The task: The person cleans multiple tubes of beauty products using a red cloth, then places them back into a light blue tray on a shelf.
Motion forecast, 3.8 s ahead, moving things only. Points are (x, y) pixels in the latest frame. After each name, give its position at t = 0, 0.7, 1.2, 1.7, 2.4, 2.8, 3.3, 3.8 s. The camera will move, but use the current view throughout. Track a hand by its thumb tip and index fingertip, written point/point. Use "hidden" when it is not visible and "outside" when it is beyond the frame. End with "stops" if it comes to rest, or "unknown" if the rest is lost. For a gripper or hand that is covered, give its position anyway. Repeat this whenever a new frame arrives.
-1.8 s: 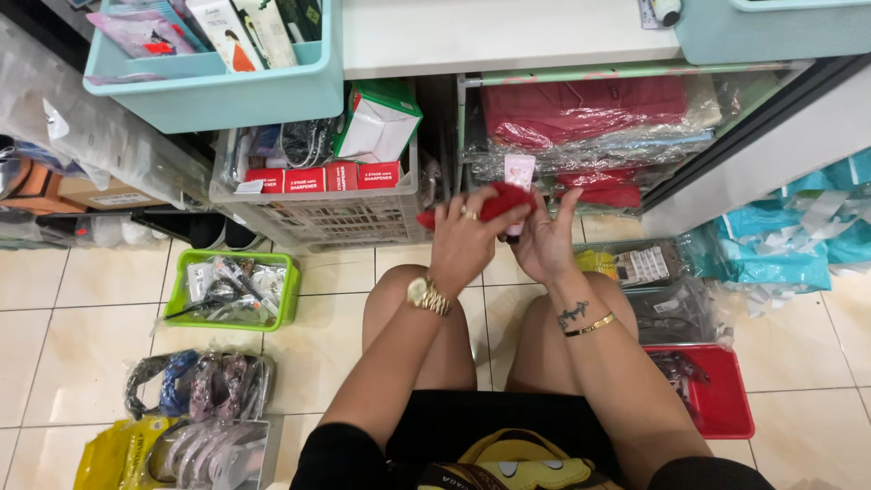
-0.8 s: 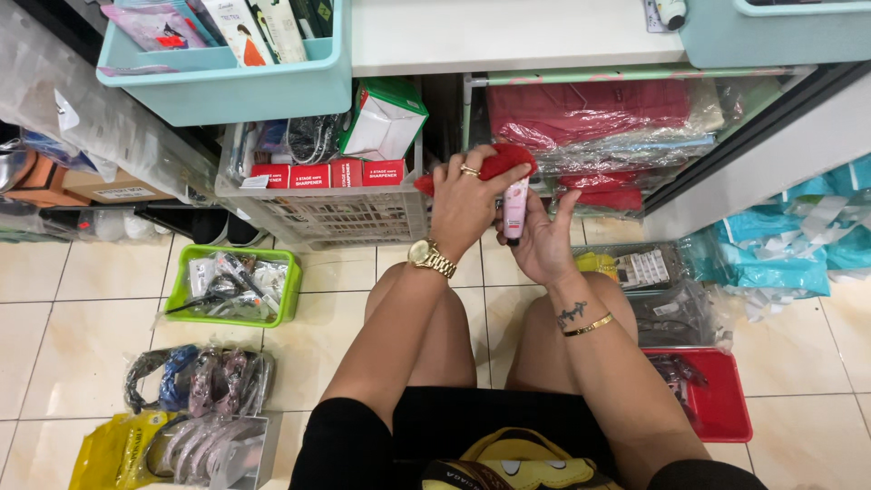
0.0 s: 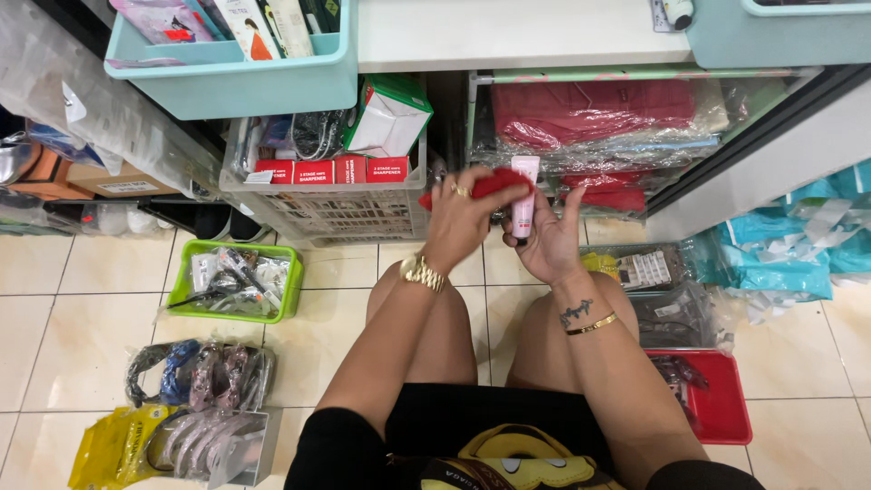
red cloth: (493, 184) (483, 194) (513, 198) (500, 175) (489, 163) (500, 157) (472, 158) (511, 214)
pink cream tube: (523, 200) (536, 197) (528, 182) (536, 196) (526, 198) (514, 200) (519, 197) (531, 181)
left hand: (490, 204)/(524, 192) (481, 219)/(510, 199) (509, 218)/(534, 204) (497, 205)/(525, 181) (485, 189)/(516, 163) (493, 185)/(522, 156) (473, 188)/(500, 160) (503, 232)/(528, 229)
right hand: (588, 190)/(523, 190) (547, 187)/(525, 183) (548, 186)/(521, 196) (553, 186)/(525, 188) (550, 185)/(516, 191) (526, 190)/(515, 185) (528, 192)/(517, 185) (585, 183)/(533, 179)

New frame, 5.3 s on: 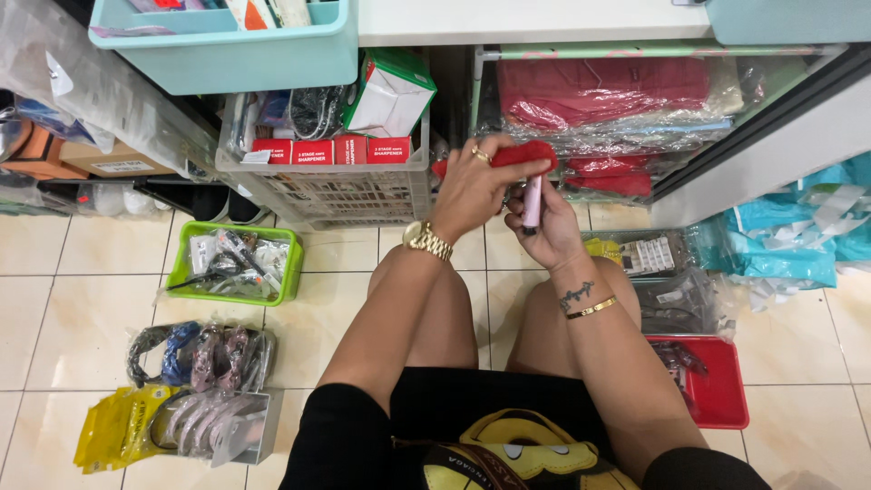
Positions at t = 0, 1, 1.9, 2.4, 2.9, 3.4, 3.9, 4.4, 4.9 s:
red cloth: (514, 155) (512, 207) (489, 211) (486, 203) (488, 206) (493, 206) (485, 207) (486, 208) (492, 211)
pink cream tube: (532, 200) (538, 171) (543, 181) (549, 181) (512, 118) outside outside outside outside
left hand: (510, 177)/(547, 168) (507, 228)/(537, 213) (486, 231)/(513, 229) (482, 222)/(512, 218) (486, 222)/(513, 216) (483, 230)/(519, 215) (495, 225)/(513, 220) (494, 228)/(513, 222) (493, 230)/(518, 225)
right hand: (544, 175)/(521, 180) (561, 167)/(524, 177) (566, 163)/(532, 174) (572, 166)/(538, 167) (511, 120)/(511, 100) outside (287, 1)/outside outside outside

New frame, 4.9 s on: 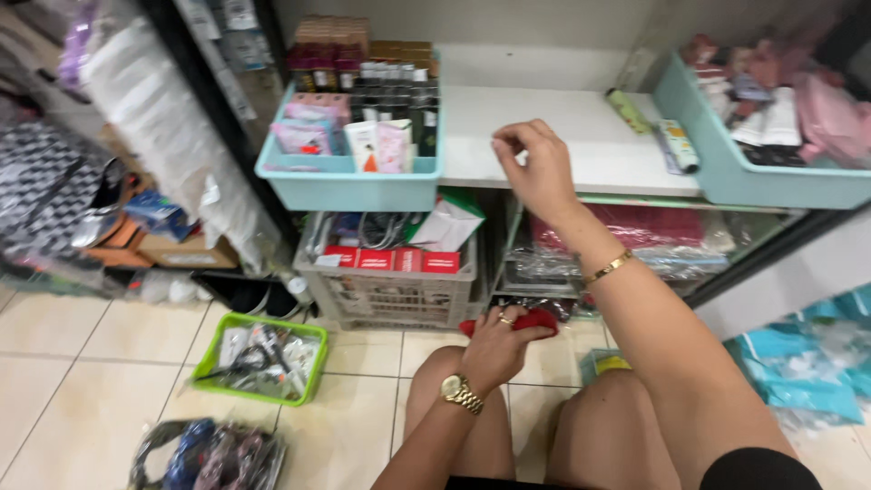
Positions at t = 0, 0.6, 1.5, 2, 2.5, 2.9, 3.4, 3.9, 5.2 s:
red cloth: (528, 321) (539, 319) (531, 314) (533, 301) (547, 272) (540, 288) (547, 316) (546, 318) (546, 304)
white tube with yellow fruit print: (678, 144) (680, 130) (617, 221) (557, 288) (558, 305) (555, 300) (574, 284) stops
left hand: (529, 338)/(552, 335) (532, 337)/(562, 329) (531, 334)/(555, 326) (532, 323)/(550, 299) (539, 294)/(571, 278) (535, 307)/(567, 293) (539, 336)/(567, 323) (540, 340)/(566, 322) (541, 321)/(573, 309)
right hand: (495, 143)/(496, 137) (677, 160)/(683, 161) (617, 244)/(615, 218) (558, 311)/(559, 287) (560, 313)/(563, 286) (554, 316)/(559, 289) (570, 310)/(572, 284) (568, 306)/(560, 287) (577, 297)/(565, 294)

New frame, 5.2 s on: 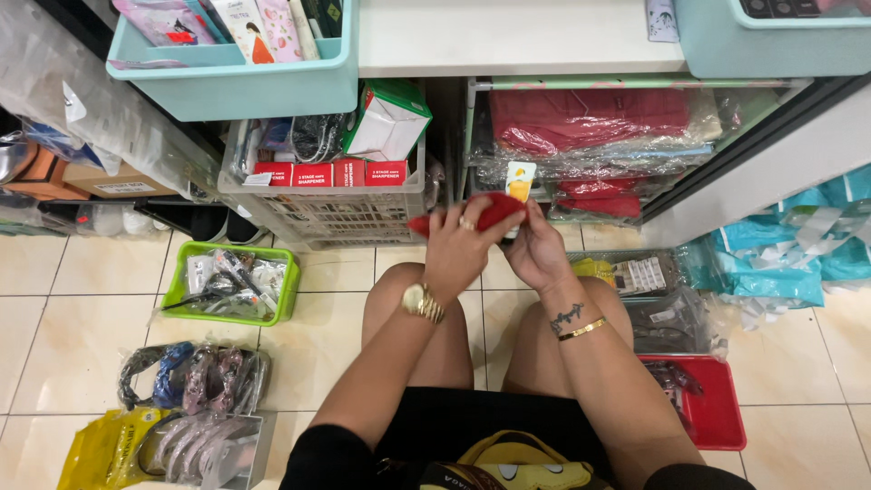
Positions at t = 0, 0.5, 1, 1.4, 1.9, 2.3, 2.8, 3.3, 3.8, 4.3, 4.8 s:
red cloth: (493, 211) (501, 205) (498, 222) (499, 162) (490, 229) (499, 225) (499, 187) (469, 201) (495, 165) (491, 195) (471, 214)
white tube with yellow fruit print: (517, 188) (521, 184) (514, 192) (515, 206) (525, 195) (526, 195) (517, 219) (510, 198) (512, 201) (506, 218) (522, 194)
left hand: (488, 230)/(522, 215) (498, 225)/(526, 211) (493, 237)/(519, 233) (495, 183)/(526, 173) (480, 248)/(510, 245) (493, 245)/(523, 238) (494, 208)/(526, 201) (467, 222)/(492, 189) (495, 188)/(523, 164) (490, 219)/(520, 200) (469, 237)/(499, 225)
right hand: (531, 201)/(519, 198) (553, 195)/(518, 192) (551, 196)/(519, 192) (570, 195)/(518, 193) (576, 196)/(523, 195) (536, 199)/(525, 192) (527, 204)/(521, 192) (522, 203)/(512, 191) (514, 209)/(511, 187) (566, 199)/(506, 186) (534, 198)/(523, 190)

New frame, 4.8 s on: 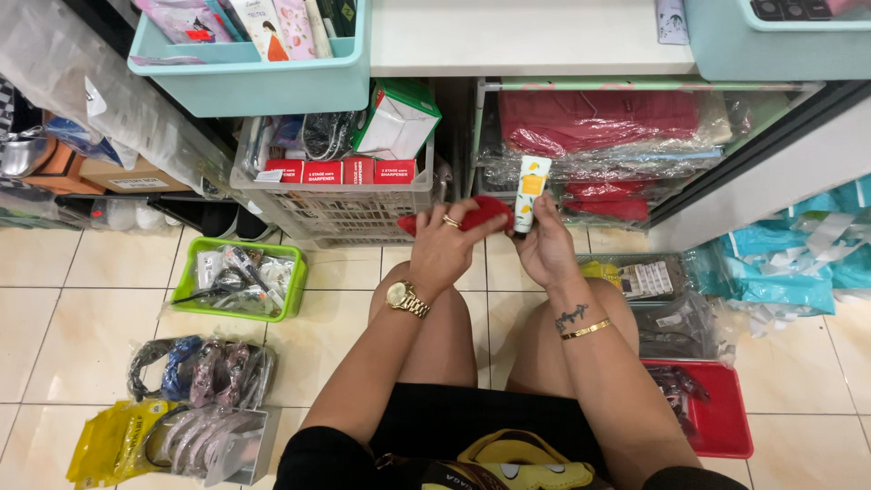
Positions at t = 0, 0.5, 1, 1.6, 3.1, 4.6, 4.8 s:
red cloth: (479, 212) (510, 177) (500, 228) (501, 195) (502, 242) stops
white tube with yellow fruit print: (529, 193) (527, 216) (533, 193) (529, 199) (433, 61) (339, 22) (333, 32)
left hand: (476, 235)/(506, 224) (506, 196)/(543, 182) (496, 245)/(526, 241) (499, 215)/(533, 201) (499, 259)/(520, 260) stops
right hand: (541, 197)/(530, 190) (538, 203)/(527, 192) (543, 197)/(525, 185) (549, 192)/(525, 195) (420, 78)/(452, 27) (349, 22)/outside outside

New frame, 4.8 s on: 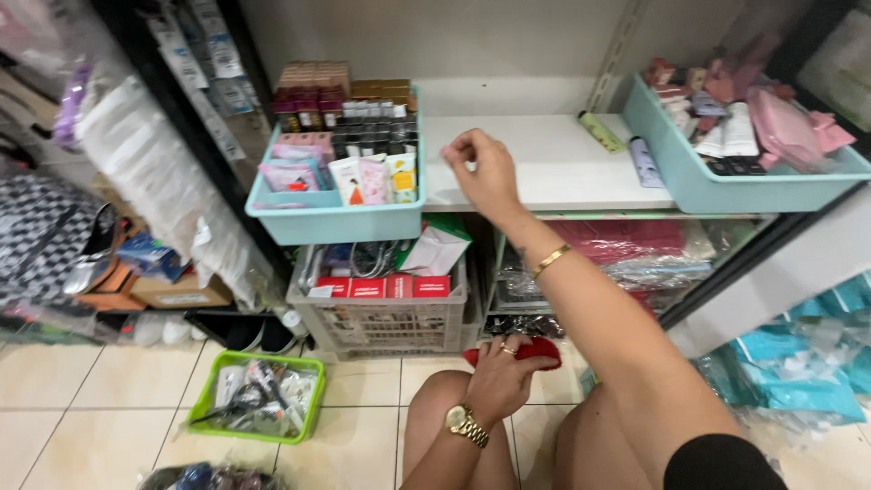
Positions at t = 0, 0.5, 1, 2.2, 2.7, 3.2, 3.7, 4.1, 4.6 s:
red cloth: (533, 351) (538, 347) (539, 344) (527, 338) (523, 318) (547, 353) (544, 309) (546, 336) (549, 353)
light green cream tube: (599, 131) (599, 131) (598, 125) (605, 281) (562, 327) (570, 320) (572, 345) (575, 321) (579, 324)
left hand: (531, 370)/(558, 364) (532, 367)/(563, 358) (533, 362)/(563, 354) (526, 354)/(548, 339) (518, 326)/(524, 297) (543, 372)/(566, 368) (540, 325)/(565, 318) (546, 351)/(563, 348) (543, 370)/(566, 366)
right hand: (443, 150)/(458, 150) (599, 151)/(600, 144) (596, 146)/(603, 139) (608, 253)/(594, 250) (563, 307)/(536, 312) (573, 310)/(550, 315) (600, 310)/(549, 318) (621, 313)/(551, 313) (612, 310)/(550, 309)

